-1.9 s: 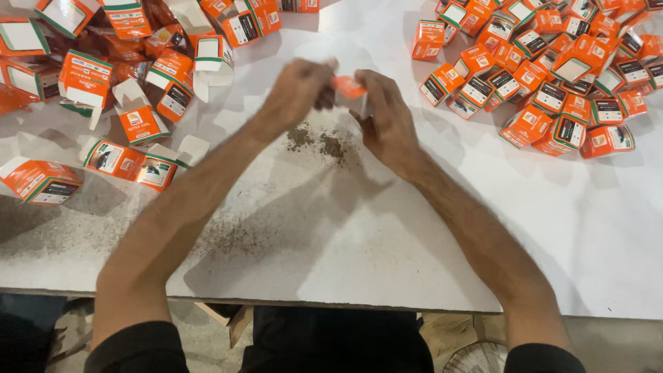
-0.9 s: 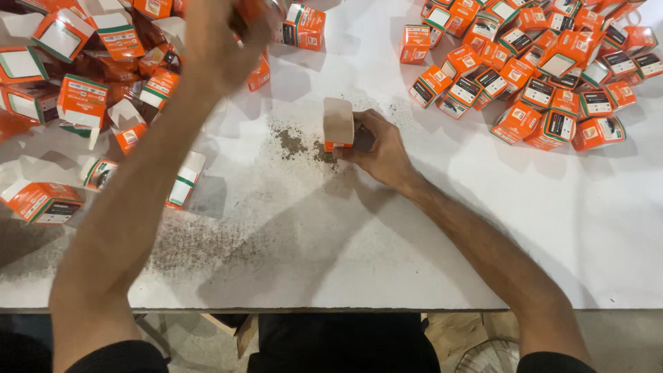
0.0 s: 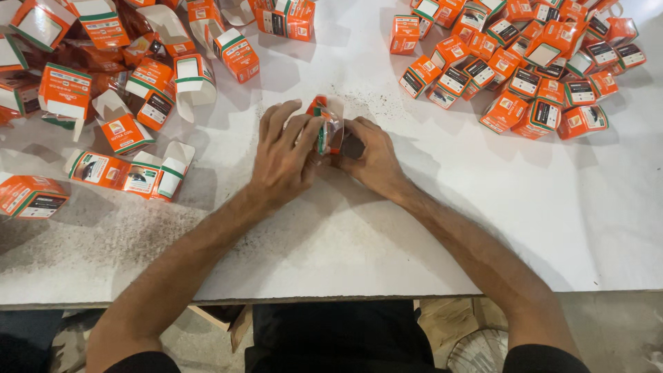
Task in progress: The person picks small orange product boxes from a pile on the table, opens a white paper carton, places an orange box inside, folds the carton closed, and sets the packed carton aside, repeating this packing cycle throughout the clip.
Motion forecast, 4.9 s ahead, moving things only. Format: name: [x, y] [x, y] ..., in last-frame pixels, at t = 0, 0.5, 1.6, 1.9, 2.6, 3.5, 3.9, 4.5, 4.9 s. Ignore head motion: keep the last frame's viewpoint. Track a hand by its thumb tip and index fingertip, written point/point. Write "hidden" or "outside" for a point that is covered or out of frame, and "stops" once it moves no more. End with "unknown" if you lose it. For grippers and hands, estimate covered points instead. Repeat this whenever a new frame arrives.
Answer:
orange and white carton: [341, 143] [341, 144] [329, 142] [330, 141] [380, 77] [412, 69] stops
orange and white carton: [237, 55] [237, 55] [237, 55] [237, 55] [237, 55] [334, 115] [336, 134] [346, 143] [330, 136]
orange plastic packet: hidden hidden hidden hidden hidden hidden [237, 17] [334, 136] [332, 134]
left hand: [322, 150]/[325, 121] [333, 137]/[324, 119] [321, 150]/[330, 131] [325, 149]/[327, 137] [271, 92]/[259, 42] [241, 54]/[237, 35] [271, 41]/[262, 8] [327, 140]/[324, 133] [326, 123]/[321, 115]
right hand: [329, 163]/[336, 133] [329, 163]/[336, 128] [330, 158]/[350, 132] [332, 157]/[347, 129] [361, 118]/[378, 79] [332, 141]/[347, 99] [332, 155]/[337, 122] [328, 161]/[333, 129] [331, 154]/[341, 115]

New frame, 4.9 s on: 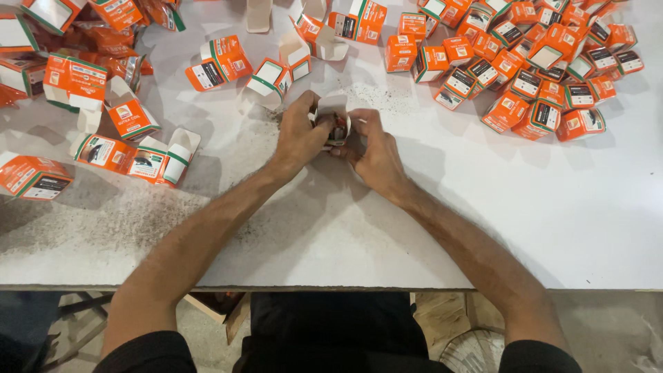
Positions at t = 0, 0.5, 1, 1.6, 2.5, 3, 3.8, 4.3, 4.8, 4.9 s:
orange and white carton: [335, 131] [332, 133] [334, 130] [368, 100] [402, 52] stops
orange and white carton: [266, 83] [266, 83] [266, 83] [266, 83] [316, 134] [318, 139] [328, 143] [342, 152] [334, 145] [332, 144]
orange plastic packet: hidden hidden hidden hidden hidden [187, 19] [232, 73] [328, 143] [326, 141] [322, 138]
orange plastic packet: hidden hidden hidden hidden hidden hidden [273, 49] [307, 103] stops
left hand: [331, 118]/[325, 110] [328, 121]/[330, 118] [331, 141]/[334, 126] [287, 128]/[296, 103] unknown
right hand: [335, 148]/[347, 109] [336, 155]/[333, 121] [336, 151]/[357, 124] [355, 123]/[364, 89] [319, 157]/[323, 117] [314, 165]/[326, 112] [325, 169]/[326, 132] [334, 168]/[335, 134] [331, 167]/[330, 130] [330, 169]/[329, 131]

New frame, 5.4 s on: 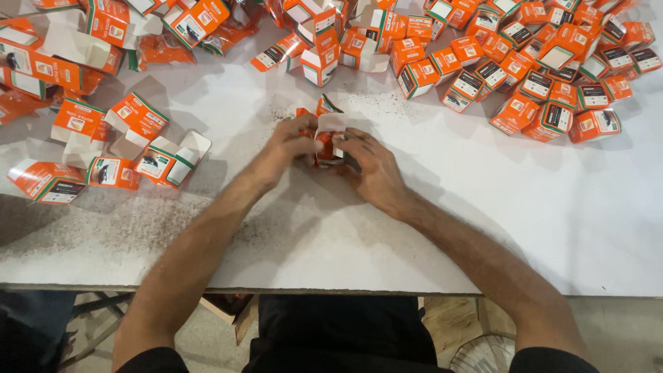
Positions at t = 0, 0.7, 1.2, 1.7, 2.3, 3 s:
orange and white carton: [334, 145] [335, 153] [333, 147] [465, 51] stops
orange and white carton: [357, 49] [357, 49] [357, 49] [356, 49] [393, 103] [355, 144]
orange plastic packet: [316, 110] [316, 110] [316, 110] [316, 110] [351, 103] [340, 141]
left hand: [322, 145]/[326, 134] [332, 171]/[336, 151] [328, 176]/[334, 158] [340, 59]/[346, 26] [357, 136]/[367, 98] [341, 157]/[348, 135]
right hand: [337, 170]/[336, 141] [337, 166]/[356, 136] [337, 174]/[338, 160] [417, 108]/[431, 90] [376, 124]/[393, 97] [347, 164]/[348, 138]

